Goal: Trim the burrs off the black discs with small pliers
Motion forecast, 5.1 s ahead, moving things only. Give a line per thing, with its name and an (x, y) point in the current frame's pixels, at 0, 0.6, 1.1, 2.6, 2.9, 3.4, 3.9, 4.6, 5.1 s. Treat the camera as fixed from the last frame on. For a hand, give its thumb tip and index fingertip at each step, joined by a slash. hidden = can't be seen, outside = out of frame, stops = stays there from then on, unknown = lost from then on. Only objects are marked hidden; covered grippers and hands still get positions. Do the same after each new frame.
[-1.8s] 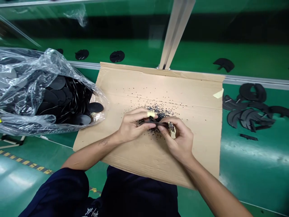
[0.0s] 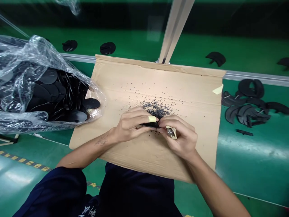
small pliers with yellow handles: (171, 132) (165, 124) (165, 125) (185, 119) (175, 126) (166, 124) (166, 126) (168, 120) (168, 119)
black disc with curved rim piece: (150, 125) (148, 123) (149, 123) (156, 114) (155, 127) (153, 126) (154, 128) (156, 126) (156, 122)
left hand: (157, 128)/(159, 121) (158, 129)/(157, 121) (158, 129)/(158, 120) (149, 115)/(151, 110) (152, 120)/(159, 117) (153, 123)/(157, 121) (153, 124)/(158, 122) (153, 126)/(159, 119) (154, 122)/(160, 119)
right hand: (159, 127)/(158, 127) (165, 120)/(160, 116) (167, 120)/(160, 119) (171, 115)/(170, 112) (167, 121)/(163, 117) (167, 119)/(163, 115) (172, 117)/(166, 117) (174, 115)/(166, 112) (177, 115)/(169, 111)

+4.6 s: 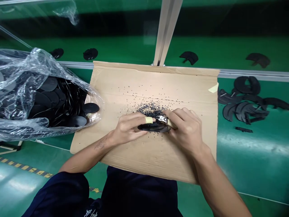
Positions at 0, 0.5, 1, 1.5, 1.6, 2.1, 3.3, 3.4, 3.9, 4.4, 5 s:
small pliers with yellow handles: (165, 121) (165, 120) (182, 117) (179, 116) (177, 117) (182, 121) hidden hidden (186, 121) (184, 120) (185, 118)
black disc with curved rim piece: (153, 127) (153, 123) (132, 55) (130, 58) (131, 57) (121, 54) stops
flat black oval disc: (91, 108) (91, 108) (91, 108) (91, 108) (91, 108) (91, 108) (89, 99) (94, 97) (160, 129) (158, 126) (153, 118)
curved black plastic piece: (189, 57) (189, 57) (189, 57) (189, 57) (189, 57) (191, 55) hidden hidden (165, 129) (164, 129) (163, 127)
left hand: (150, 127)/(155, 120) (151, 123)/(156, 120) (125, 55)/(131, 53) (134, 53)/(131, 51) (133, 49)/(133, 51) (191, 60)/(192, 62) (92, 102)/(93, 98) (104, 99)/(104, 98) (162, 121)/(164, 112) (160, 121)/(158, 117) (153, 116)/(153, 107)
right hand: (170, 115)/(163, 112) (173, 115)/(165, 112) (182, 118)/(181, 111) (179, 120)/(178, 112) (177, 121)/(177, 113) (192, 119)/(181, 117) unknown

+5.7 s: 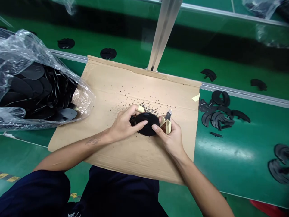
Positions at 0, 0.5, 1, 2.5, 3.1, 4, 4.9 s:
small pliers with yellow handles: (168, 122) (168, 126) (163, 133) (164, 132) (162, 135) (165, 133) (159, 129)
flat black oval disc: (147, 124) (147, 124) (144, 126) (145, 128) (142, 129) (142, 128) (142, 126)
curved black plastic piece: (149, 129) (149, 128) (146, 127) (147, 129) (144, 130) (144, 129) (143, 128)
left hand: (146, 120)/(142, 116) (147, 122)/(150, 117) (150, 131)/(153, 121) (151, 134)/(154, 124) (149, 134)/(150, 128) (149, 135)/(152, 125) (146, 129)/(153, 123)
right hand: (152, 123)/(159, 123) (152, 124)/(158, 124) (154, 127)/(153, 127) (150, 128)/(152, 129) (153, 130)/(150, 130) (151, 132)/(153, 132) (158, 124)/(157, 122)

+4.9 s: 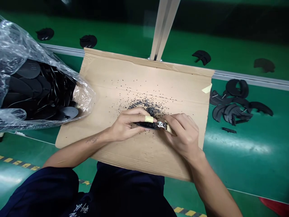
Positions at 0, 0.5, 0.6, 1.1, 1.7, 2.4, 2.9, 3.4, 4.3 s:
small pliers with yellow handles: (164, 126) (164, 126) (169, 126) (171, 124) (168, 125) (165, 128) (165, 128) (174, 119) (171, 121)
flat black oval disc: (145, 125) (145, 125) (143, 124) (146, 121) (150, 126) (152, 130) (154, 128) (139, 96) (110, 46)
curved black plastic piece: (146, 125) (146, 125) (145, 124) (148, 121) (150, 125) (152, 129) (154, 128) (140, 96) (110, 45)
curved black plastic piece: (201, 57) (201, 57) (201, 57) (201, 57) (201, 57) (201, 57) (201, 57) (201, 57) (195, 54)
left hand: (150, 127)/(158, 120) (152, 128)/(158, 120) (152, 127)/(157, 120) (149, 122)/(153, 117) (146, 123)/(152, 119) (149, 127)/(154, 124) (148, 127)/(154, 123) (139, 93)/(143, 95) (199, 58)/(192, 63)
right hand: (164, 120)/(162, 118) (167, 120)/(162, 123) (166, 121)/(161, 121) (159, 123)/(159, 118) (169, 119)/(164, 116) (171, 119)/(163, 117) (168, 121)/(163, 120) (177, 118)/(171, 113) (172, 122)/(172, 115)

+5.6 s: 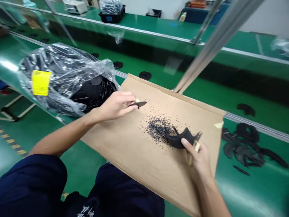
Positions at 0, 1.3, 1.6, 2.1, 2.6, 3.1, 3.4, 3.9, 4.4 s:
small pliers with yellow handles: (195, 146) (188, 149) (191, 149) (190, 155) (189, 154) (190, 152) (191, 146) (177, 144) (177, 146)
flat black oval disc: (138, 104) (173, 140) (173, 143) (171, 143) (170, 144) (169, 142) (163, 135) (162, 137) (164, 140)
curved black plastic piece: (180, 139) (175, 145) (174, 146) (173, 143) (171, 144) (171, 141) (165, 135) (164, 136) (166, 139)
left hand: (137, 106)/(134, 107) (173, 138)/(181, 129) (171, 141)/(183, 138) (176, 146)/(180, 140) (175, 147)/(175, 142) (175, 146)/(173, 140) (168, 133)/(168, 129) (168, 142)/(172, 136) (167, 141)/(173, 138)
right hand: (181, 136)/(183, 139) (174, 141)/(174, 142) (176, 142)/(178, 140) (177, 146)/(178, 145) (176, 146)/(176, 145) (178, 144)/(177, 144) (178, 145)/(186, 135) (172, 146)/(176, 134) (173, 148)/(174, 135)

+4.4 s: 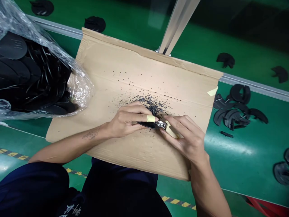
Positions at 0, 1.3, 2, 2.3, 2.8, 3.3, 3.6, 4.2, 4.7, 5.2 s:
small pliers with yellow handles: (165, 127) (155, 137) (166, 126) (165, 127) (165, 129) (173, 121) (168, 123) (168, 121) (218, 130) hidden
flat black oval disc: (148, 125) (148, 117) (151, 127) (151, 128) (152, 129) (138, 82) (141, 38) (133, 36) stops
curved black plastic piece: (149, 125) (149, 118) (152, 126) (152, 127) (152, 128) (139, 82) (142, 38) (133, 36) stops
curved black plastic piece: (226, 60) (226, 60) (226, 60) (226, 60) (226, 60) (226, 60) (226, 60) (272, 54) (282, 67) hidden
left hand: (152, 125)/(159, 120) (151, 120)/(156, 115) (149, 120)/(152, 122) (149, 120)/(151, 124) (151, 127)/(150, 127) (145, 74)/(149, 73) (152, 22)/(151, 28) (221, 58)/(224, 61) (206, 62)/(210, 60) (121, 110)/(124, 106)
right hand: (162, 128)/(161, 115) (155, 136)/(154, 126) (164, 126)/(163, 117) (163, 126)/(162, 117) (163, 129)/(160, 121) (170, 122)/(171, 114) (168, 124)/(168, 116) (166, 125)/(170, 117) (200, 123)/(215, 115) unknown

